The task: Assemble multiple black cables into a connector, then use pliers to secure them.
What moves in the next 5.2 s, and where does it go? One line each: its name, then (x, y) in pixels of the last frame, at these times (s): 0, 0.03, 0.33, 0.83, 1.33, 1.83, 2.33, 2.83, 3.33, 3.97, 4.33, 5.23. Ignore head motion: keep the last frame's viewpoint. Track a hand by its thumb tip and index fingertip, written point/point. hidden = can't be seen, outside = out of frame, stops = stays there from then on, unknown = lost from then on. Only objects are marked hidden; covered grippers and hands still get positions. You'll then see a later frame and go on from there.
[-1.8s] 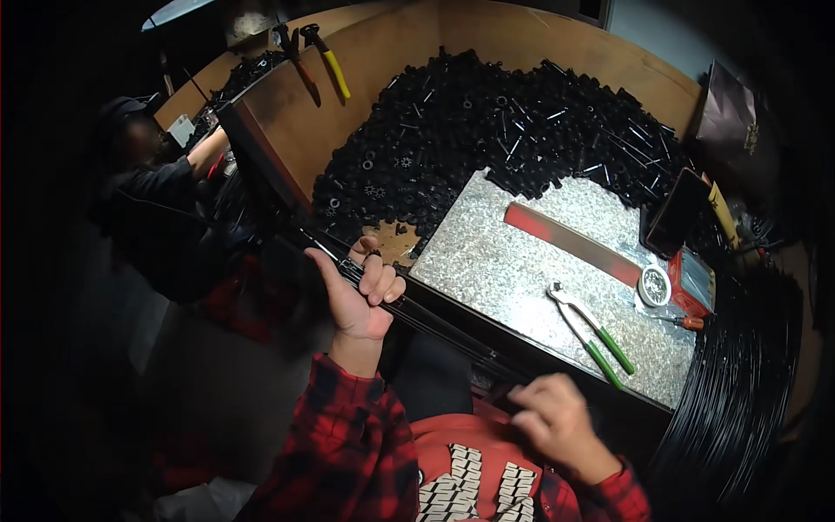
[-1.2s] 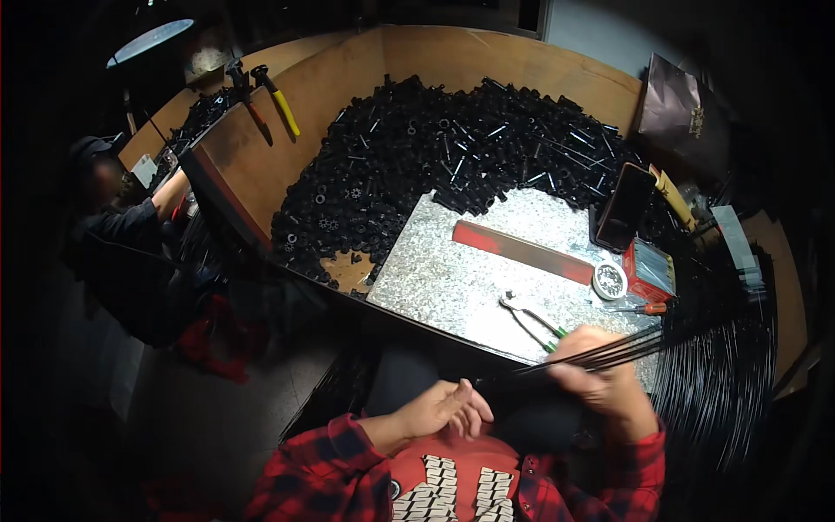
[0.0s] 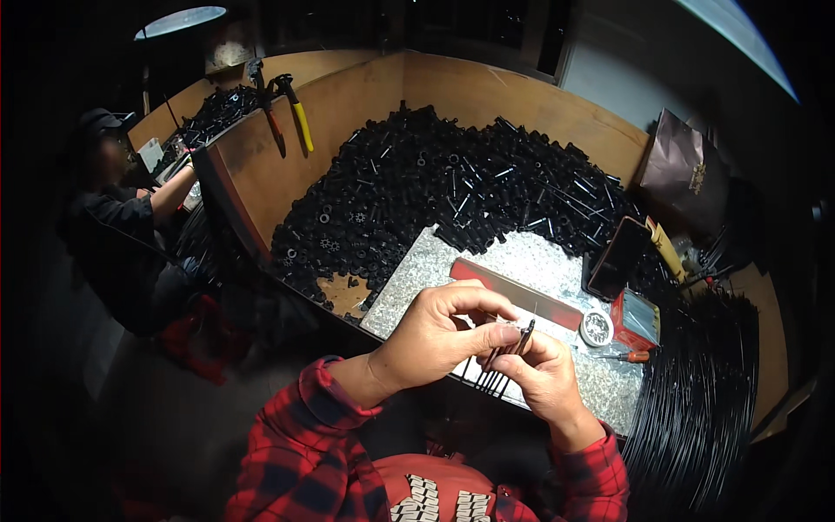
bundle of thin black rods: (502, 365) (503, 363) (490, 345) (494, 337) (507, 355) (512, 373) (502, 375) (500, 377) (500, 384) (493, 393) (483, 354) (463, 351)
black round plastic connector: hidden hidden hidden hidden (476, 272) (512, 322) (506, 327) (506, 334) (504, 342) (502, 351) (474, 330) (452, 322)
left hand: (508, 329)/(508, 322) (506, 326)/(508, 319) (484, 300)/(497, 292) (364, 219)/(362, 215) (470, 280)/(482, 261) (498, 331)/(520, 307) (497, 341)/(511, 320) (491, 335)/(508, 325) (491, 343)/(512, 321) (490, 353)/(513, 338) (485, 349)/(483, 272) (451, 334)/(463, 312)
right hand: (498, 357)/(502, 363) (497, 355)/(500, 361) (485, 335)/(482, 336) (492, 327)/(484, 320) (506, 348)/(491, 338) (511, 363)/(497, 353) (492, 363)/(481, 356) (498, 361)/(475, 350) (503, 375)/(475, 362) (493, 378)/(466, 367) (464, 373)/(472, 373) (471, 362)/(477, 360)

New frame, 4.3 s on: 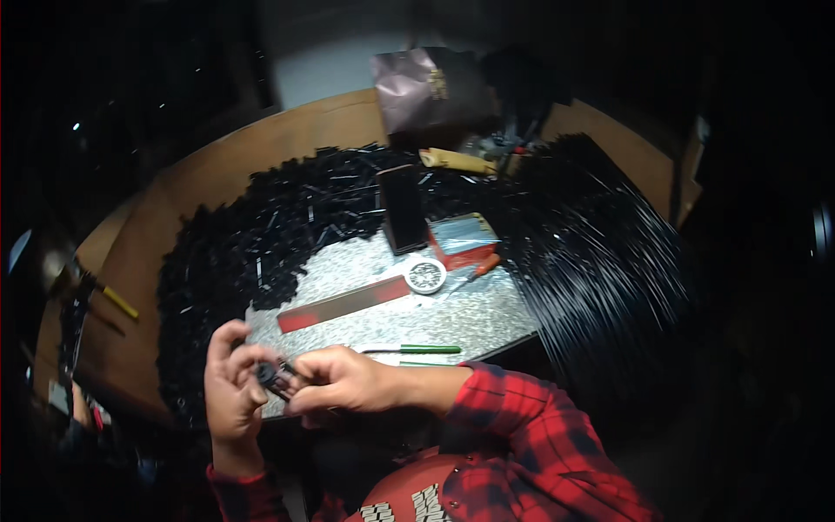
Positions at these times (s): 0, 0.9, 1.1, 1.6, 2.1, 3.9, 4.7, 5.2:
green-handled pliers: (404, 355) (404, 355) (404, 355) (404, 355) (404, 355) (381, 330) (370, 351) (360, 374)
bundle of thin black rods: (292, 384) (301, 387) (299, 388) (303, 395) (343, 435) (330, 422) (336, 422) (333, 428)
black round plastic connector: (266, 373) (276, 373) (274, 377) (275, 380) (323, 430) (325, 412) (332, 413) (329, 421)
left hand: (271, 383)/(251, 327) (282, 382)/(280, 360) (283, 388)/(276, 366) (281, 387)/(279, 367) (346, 432)/(335, 411) (346, 404)/(330, 406) (349, 410)/(333, 408) (362, 442)/(331, 393)
right hand: (294, 406)/(306, 400) (309, 392)/(319, 385) (310, 397)/(320, 390) (317, 408)/(327, 406) (354, 445)/(346, 426) (419, 355)/(434, 346) (430, 352)/(421, 337) (409, 350)/(401, 335)

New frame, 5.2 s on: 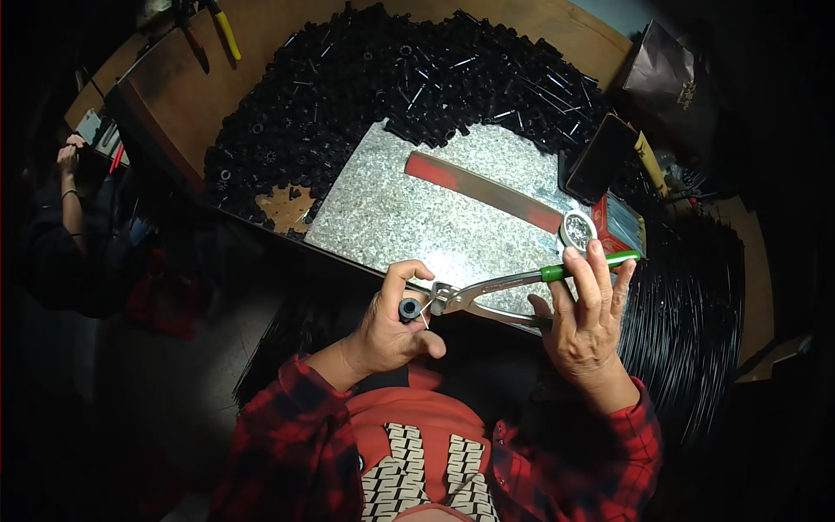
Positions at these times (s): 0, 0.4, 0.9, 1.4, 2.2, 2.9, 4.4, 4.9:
green-handled pliers: (509, 294) (494, 314) (461, 360) (456, 361) (456, 355) (564, 238) (550, 185) (364, 307)
bundle of thin black rods: (407, 321) (410, 318) (400, 338) (396, 333) (399, 338) (399, 340) (389, 346) hidden
black round plastic connector: (408, 309) (412, 308) (399, 327) (397, 323) (399, 328) (400, 332) (391, 336) hidden
left hand: (441, 363)/(424, 276) (471, 332)/(440, 296) (427, 383)/(429, 326) (421, 381)/(427, 333) (430, 386)/(434, 326) (434, 386)/(427, 299) (424, 373)/(415, 290) (410, 357)/(398, 259)
right hand: (544, 294)/(553, 276) (540, 316)/(551, 308) (497, 391)/(504, 379) (496, 385)/(500, 380) (488, 383)/(476, 357) (572, 262)/(579, 258) (569, 223)/(570, 221) (413, 339)/(425, 329)

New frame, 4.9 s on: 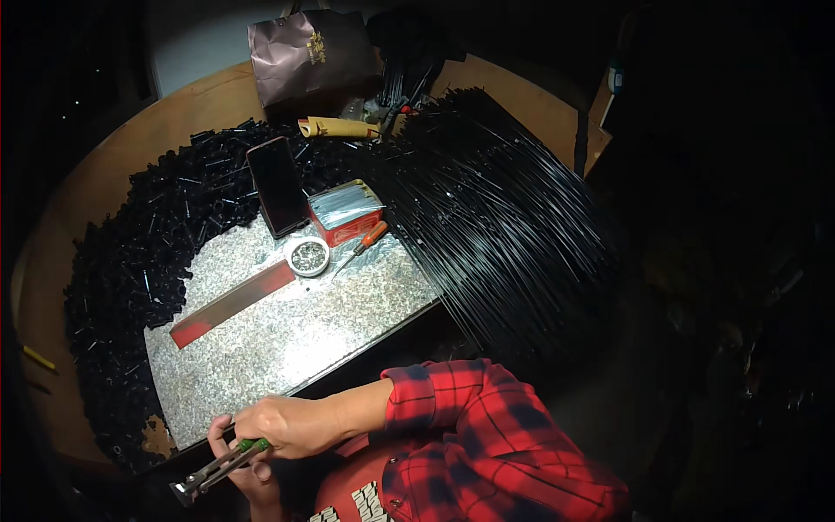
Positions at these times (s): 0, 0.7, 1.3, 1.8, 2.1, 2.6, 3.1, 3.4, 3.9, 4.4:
green-handled pliers: (222, 467) (289, 444) (295, 447) (292, 395) (307, 392) (326, 420) (296, 441) (260, 393) (299, 425) (305, 419)
bundle of thin black rods: hidden hidden hidden (262, 459) (261, 459) (261, 459) (252, 465) (232, 471) (229, 464) (243, 462)
black round plastic connector: hidden hidden hidden (257, 455) (256, 454) (255, 455) (247, 461) (227, 470) (222, 463) (236, 460)
left hand: (261, 475)/(217, 416) (306, 472)/(251, 414) (307, 456)/(252, 411) (310, 466)/(242, 412) (302, 468)/(244, 413) (296, 462)/(244, 411) (284, 464)/(236, 416) (260, 486)/(217, 425) (252, 470)/(224, 427) (271, 457)/(236, 426)
right hand: (260, 459)/(257, 448) (276, 447)/(268, 440) (286, 445)/(273, 440) (272, 450)/(266, 443) (272, 450)/(268, 443) (272, 455)/(264, 447) (259, 457)/(254, 447) (279, 453)/(254, 427) (328, 421)/(269, 409) (325, 402)/(271, 399)

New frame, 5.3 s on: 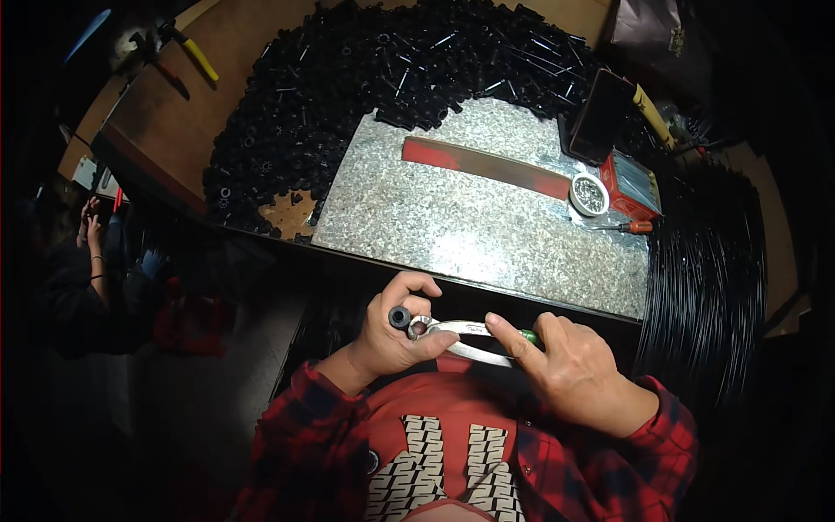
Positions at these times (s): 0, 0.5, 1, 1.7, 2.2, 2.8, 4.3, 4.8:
green-handled pliers: (472, 339) (500, 277) (560, 253) stops
bundle of thin black rods: (403, 324) (303, 285) hidden hidden hidden hidden hidden hidden
black round plastic connector: (398, 317) (291, 278) hidden hidden hidden hidden hidden hidden
bundle of thin black rods: hidden hidden hidden hidden (748, 257) (784, 200) (470, 232) (471, 237)
left hand: (453, 338)/(432, 289) (244, 282)/(303, 233) (110, 290)/(135, 270) (312, 279)/(306, 277) (321, 284)/(320, 284) (374, 299)/(375, 286) (484, 206)/(510, 186) (472, 313)/(498, 260)
right hand: (534, 356)/(496, 315) (524, 319)/(529, 265) (688, 260)/(721, 238) (702, 267)/(708, 269) (737, 258)/(746, 262) (772, 198)/(776, 214) (469, 311)/(475, 319) (478, 329)/(491, 329)

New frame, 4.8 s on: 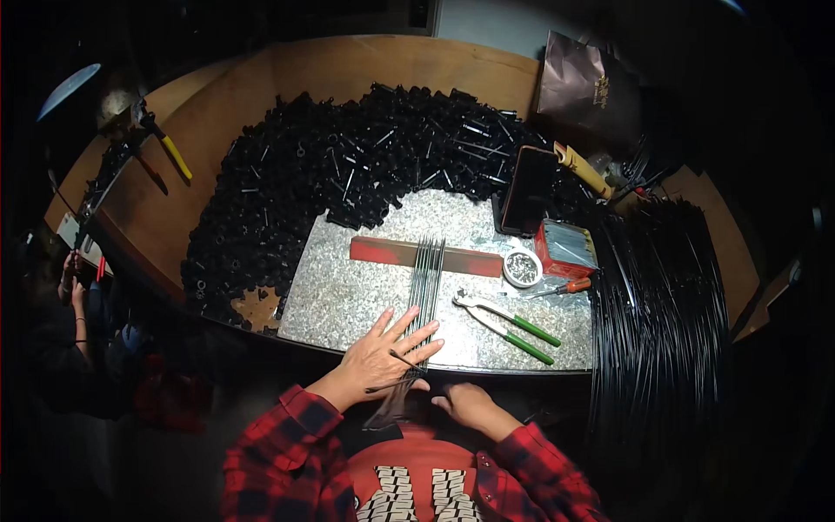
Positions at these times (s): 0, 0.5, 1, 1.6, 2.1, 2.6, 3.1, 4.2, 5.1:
short thin metal wire: hidden hidden hidden (482, 235) (446, 244) (446, 243) (446, 242) (454, 241) (434, 239)
left hand: (424, 387)/(441, 339) (422, 380)/(430, 327) (427, 379)/(429, 316) (432, 383)/(435, 315) (421, 360)/(431, 319) unknown
right hand: (439, 400)/(451, 399) (561, 275)/(561, 277) (582, 251)/(582, 254) (500, 244)/(492, 237) (470, 251)/(457, 238) (470, 250)/(459, 238) (471, 248)/(460, 238) (477, 244)/(472, 240) (470, 246)/(443, 231)

